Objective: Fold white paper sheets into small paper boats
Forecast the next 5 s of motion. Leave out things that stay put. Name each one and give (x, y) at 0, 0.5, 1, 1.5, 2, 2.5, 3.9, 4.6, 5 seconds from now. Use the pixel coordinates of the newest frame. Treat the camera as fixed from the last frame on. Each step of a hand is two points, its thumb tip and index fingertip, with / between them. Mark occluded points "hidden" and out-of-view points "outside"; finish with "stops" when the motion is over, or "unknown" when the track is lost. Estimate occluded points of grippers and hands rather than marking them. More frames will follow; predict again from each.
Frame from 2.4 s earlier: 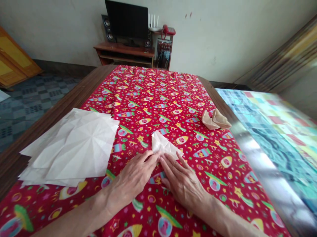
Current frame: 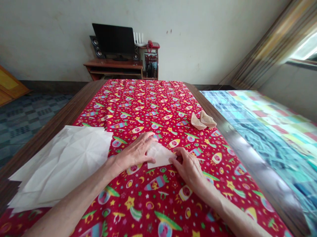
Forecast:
white folded paper sheet: (159, 155) (159, 155) (159, 155) (158, 155) (158, 153) (161, 153) (158, 154) (159, 157) (162, 139)
left hand: (153, 160)/(158, 142) (154, 160)/(162, 141) (155, 155)/(155, 145) (150, 149)/(149, 147) (145, 154)/(148, 154) (153, 166)/(160, 154) (154, 152)/(155, 139) (153, 154)/(147, 153) (152, 139)/(153, 142)
right hand: (173, 159)/(174, 154) (170, 157)/(173, 163) (169, 156)/(171, 160) (168, 152)/(170, 153) (173, 155)/(169, 155) (172, 159)/(169, 157) (166, 153)/(168, 149) (169, 154)/(170, 151) (174, 144)/(171, 145)

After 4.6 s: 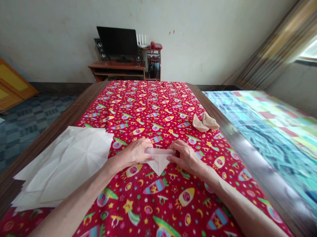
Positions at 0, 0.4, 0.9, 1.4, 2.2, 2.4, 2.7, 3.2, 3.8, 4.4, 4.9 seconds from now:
white folded paper sheet: (159, 160) (162, 142) (159, 149) (159, 147) (160, 146) (159, 145) (158, 145) (158, 144) (158, 147) (158, 144) (152, 140)
left hand: (153, 156)/(147, 155) (152, 142)/(153, 144) (148, 155)/(149, 157) (146, 147)/(143, 151) (151, 150)/(157, 146) (158, 160)/(166, 151) (166, 167)/(170, 152) (161, 165)/(167, 152) (140, 158)/(146, 149) (153, 151)/(157, 145) (154, 145)/(147, 129)
right hand: (170, 156)/(170, 154) (174, 147)/(171, 148) (172, 156)/(168, 159) (172, 149)/(174, 155) (172, 148)/(175, 154) (172, 147)/(174, 154) (171, 147)/(173, 150) (165, 173)/(163, 154) (173, 162)/(167, 152) (161, 153)/(161, 153) (161, 145)/(162, 148)

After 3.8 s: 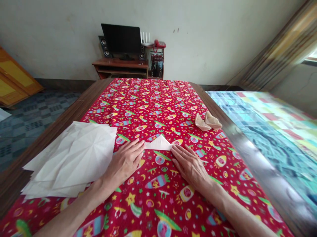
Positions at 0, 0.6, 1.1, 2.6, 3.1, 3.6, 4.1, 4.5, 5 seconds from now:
white folded paper sheet: (160, 144) (160, 141) (155, 136) (162, 152) (162, 152) (162, 152) (164, 152) stops
left hand: (143, 154)/(148, 146) (155, 147)/(159, 142) (156, 141)/(150, 125) (154, 150)/(163, 143) (154, 152)/(162, 143) (153, 158)/(158, 152) (156, 165)/(166, 153) (158, 168)/(169, 159) (162, 154)/(168, 144)
right hand: (174, 159)/(169, 149) (163, 150)/(163, 150) (163, 142)/(164, 145) (170, 150)/(164, 146) (171, 151)/(165, 148) (173, 152)/(167, 148) (174, 154)/(167, 151) (173, 156)/(168, 154) (174, 155)/(168, 153)

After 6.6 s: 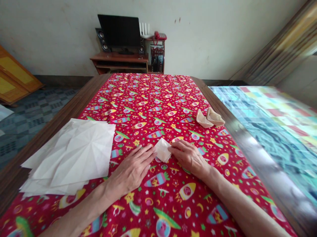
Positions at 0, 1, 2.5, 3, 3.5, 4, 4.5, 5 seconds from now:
left hand: (149, 165)/(159, 155) (153, 159)/(164, 151) (155, 151)/(155, 152) (156, 146)/(153, 150) (159, 149)/(160, 146) (160, 167)/(167, 152) (159, 165)/(167, 150) (151, 162)/(160, 150)
right hand: (174, 152)/(168, 152) (171, 160)/(165, 159) (171, 147)/(172, 150) (171, 146)/(173, 150) (171, 146)/(174, 151) (172, 146)/(172, 148) (176, 164)/(165, 152) (181, 161)/(169, 151)

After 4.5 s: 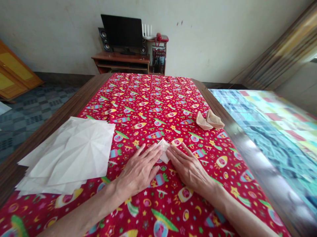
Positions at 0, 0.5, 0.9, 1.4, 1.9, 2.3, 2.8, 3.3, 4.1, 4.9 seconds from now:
white folded paper sheet: (164, 150) (163, 151) (163, 151) (164, 150) (168, 145) (168, 155) (164, 159) (164, 159) (162, 154) (162, 155)
left hand: (158, 166)/(166, 151) (150, 162)/(159, 151) (149, 155)/(154, 151) (160, 144)/(157, 151) (168, 160)/(166, 138) (159, 158)/(167, 150) (150, 167)/(160, 159) (152, 168)/(161, 161) (155, 155)/(154, 159) (155, 156)/(150, 159)
right hand: (175, 165)/(164, 153) (180, 163)/(168, 153) (178, 159)/(168, 154) (164, 152)/(164, 145) (167, 143)/(165, 145) (173, 154)/(174, 157) (174, 169)/(165, 167) (179, 172)/(167, 171) (172, 156)/(172, 159) (170, 153)/(173, 157)

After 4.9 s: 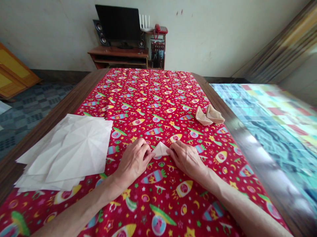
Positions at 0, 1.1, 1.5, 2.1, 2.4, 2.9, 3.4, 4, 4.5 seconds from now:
white folded paper sheet: (160, 151) (164, 149) (161, 151) (158, 150) (157, 151) (157, 148) (158, 143) (159, 145) (160, 151)
left hand: (153, 152)/(148, 155) (161, 168)/(168, 152) (149, 167)/(157, 153) (146, 163)/(154, 150) (144, 158)/(152, 148) (148, 155)/(153, 150) (156, 148)/(161, 135) (152, 145)/(163, 138) (155, 155)/(159, 151)
right hand: (169, 150)/(172, 153) (171, 164)/(165, 156) (177, 162)/(171, 154) (164, 158)/(159, 156) (164, 157)/(159, 155) (163, 151)/(161, 149) (162, 144)/(160, 146) (165, 145)/(164, 146) (166, 154)/(161, 149)

